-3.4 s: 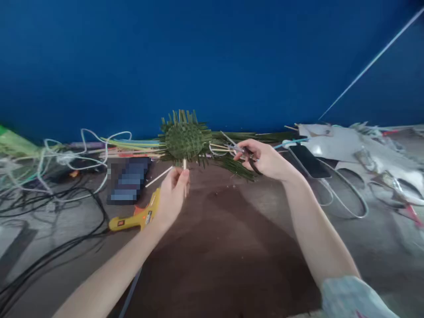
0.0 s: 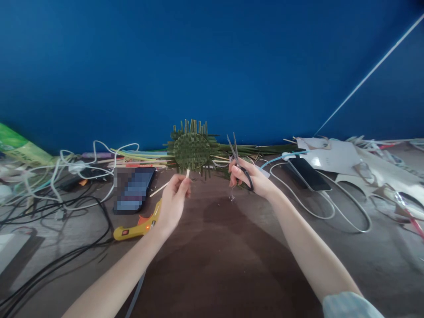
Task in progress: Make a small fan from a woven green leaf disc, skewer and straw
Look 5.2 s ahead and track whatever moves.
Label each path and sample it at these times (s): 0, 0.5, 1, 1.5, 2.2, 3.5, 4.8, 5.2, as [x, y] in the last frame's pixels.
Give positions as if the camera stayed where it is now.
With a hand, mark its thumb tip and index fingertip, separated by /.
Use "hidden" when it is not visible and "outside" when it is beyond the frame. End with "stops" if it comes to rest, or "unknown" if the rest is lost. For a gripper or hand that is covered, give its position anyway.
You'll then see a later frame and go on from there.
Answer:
woven green leaf disc on skewer: [191, 150] [199, 154] [202, 157] [202, 158] [203, 160] [206, 160] stops
black-handled scissors: [237, 163] [228, 171] [226, 172] [224, 173] [226, 172] [230, 169] stops
left hand: [188, 179]/[189, 185] [193, 181]/[193, 189] [198, 184]/[197, 193] [198, 186]/[198, 197] [200, 187]/[198, 197] [200, 186]/[197, 197] stops
right hand: [231, 168]/[232, 173] [221, 180]/[224, 181] [219, 180]/[222, 181] [213, 182]/[223, 184] [217, 179]/[225, 184] [223, 177]/[231, 181] stops

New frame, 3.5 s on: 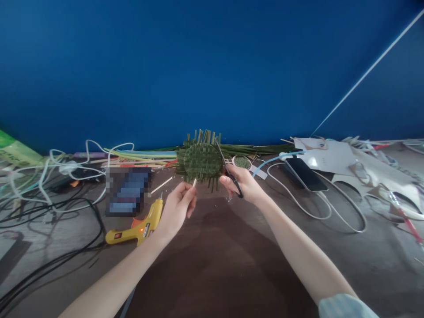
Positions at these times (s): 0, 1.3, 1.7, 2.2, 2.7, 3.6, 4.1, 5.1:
woven green leaf disc on skewer: [202, 161] [204, 162] [204, 162] [207, 163] [207, 164] [209, 167] [210, 170] [209, 171]
left hand: [195, 187]/[193, 199] [195, 186]/[191, 197] [194, 186]/[190, 197] [194, 187]/[190, 197] [192, 186]/[187, 196] [192, 187]/[186, 196] [191, 190]/[186, 198] [188, 188]/[180, 197]
right hand: [219, 178]/[228, 183] [218, 179]/[231, 181] [219, 178]/[230, 181] [222, 178]/[232, 182] [221, 178]/[231, 182] [222, 181]/[233, 183] [226, 181]/[236, 184] [224, 181]/[233, 185]

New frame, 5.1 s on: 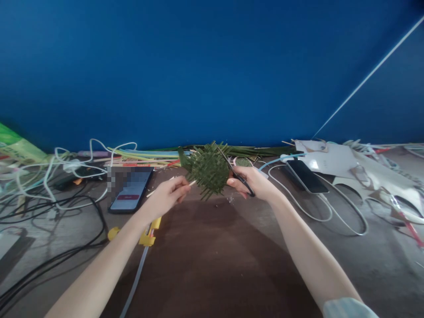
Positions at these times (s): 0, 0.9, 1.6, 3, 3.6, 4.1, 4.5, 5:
woven green leaf disc on skewer: [211, 170] [210, 174] [210, 178] [209, 184] [209, 184] [208, 171] [205, 166] [199, 167]
black-handled scissors: [234, 172] [232, 172] [234, 178] [233, 181] [231, 181] [230, 173] [224, 175] [223, 178]
left hand: [190, 187]/[182, 196] [186, 186]/[180, 194] [184, 187]/[179, 195] [181, 189]/[181, 196] [181, 187]/[183, 191] [179, 181]/[179, 188] [201, 183]/[203, 181] [195, 178]/[194, 174]
right hand: [226, 181]/[235, 185] [224, 182]/[235, 186] [226, 188]/[234, 190] [225, 193]/[236, 195] [222, 192]/[235, 194] [221, 182]/[231, 187] [212, 182]/[220, 188] [213, 186]/[216, 191]

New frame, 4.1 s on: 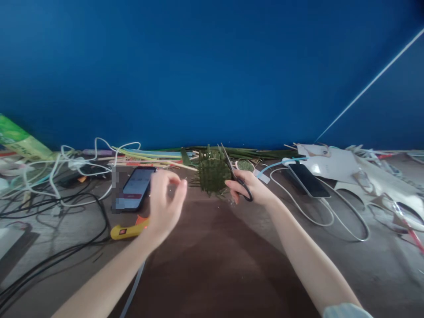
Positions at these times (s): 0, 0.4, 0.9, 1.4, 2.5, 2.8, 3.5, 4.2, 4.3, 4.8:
woven green leaf disc on skewer: [212, 172] [209, 167] [203, 168] [202, 171] [202, 175] [202, 175] [205, 177] [205, 180] stops
black-handled scissors: [234, 175] [228, 176] [226, 179] [224, 181] [224, 181] [224, 181] [226, 182] stops
left hand: [184, 181]/[183, 188] [205, 183]/[207, 182] [199, 179]/[198, 175] [197, 183]/[197, 183] [197, 185]/[197, 184] [195, 184]/[195, 182] [195, 185]/[194, 186] [194, 184]/[197, 177] stops
right hand: [224, 183]/[234, 189] [216, 183]/[223, 189] [217, 187]/[219, 192] [213, 189]/[223, 194] [217, 190]/[225, 195] [215, 192]/[226, 195] stops

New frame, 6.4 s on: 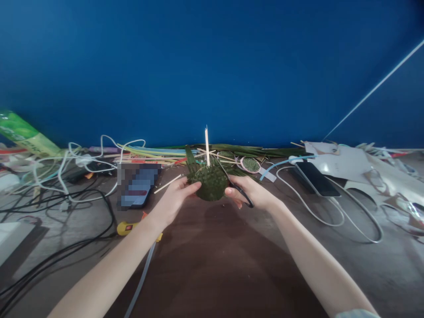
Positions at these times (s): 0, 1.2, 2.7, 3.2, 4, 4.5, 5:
left hand: [203, 183]/[206, 177] [202, 181]/[206, 175] [202, 181]/[205, 175] [200, 180]/[201, 173] [202, 183]/[203, 176] [202, 183]/[199, 173] [202, 183]/[199, 172]

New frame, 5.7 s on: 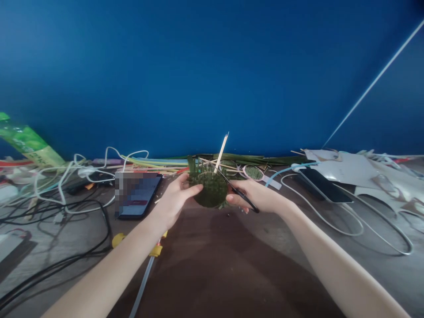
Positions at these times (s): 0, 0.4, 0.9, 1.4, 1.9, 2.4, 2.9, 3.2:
woven green leaf disc on skewer: [211, 189] [209, 189] [211, 192] [210, 192] [211, 193] [211, 194] [204, 186] [201, 182]

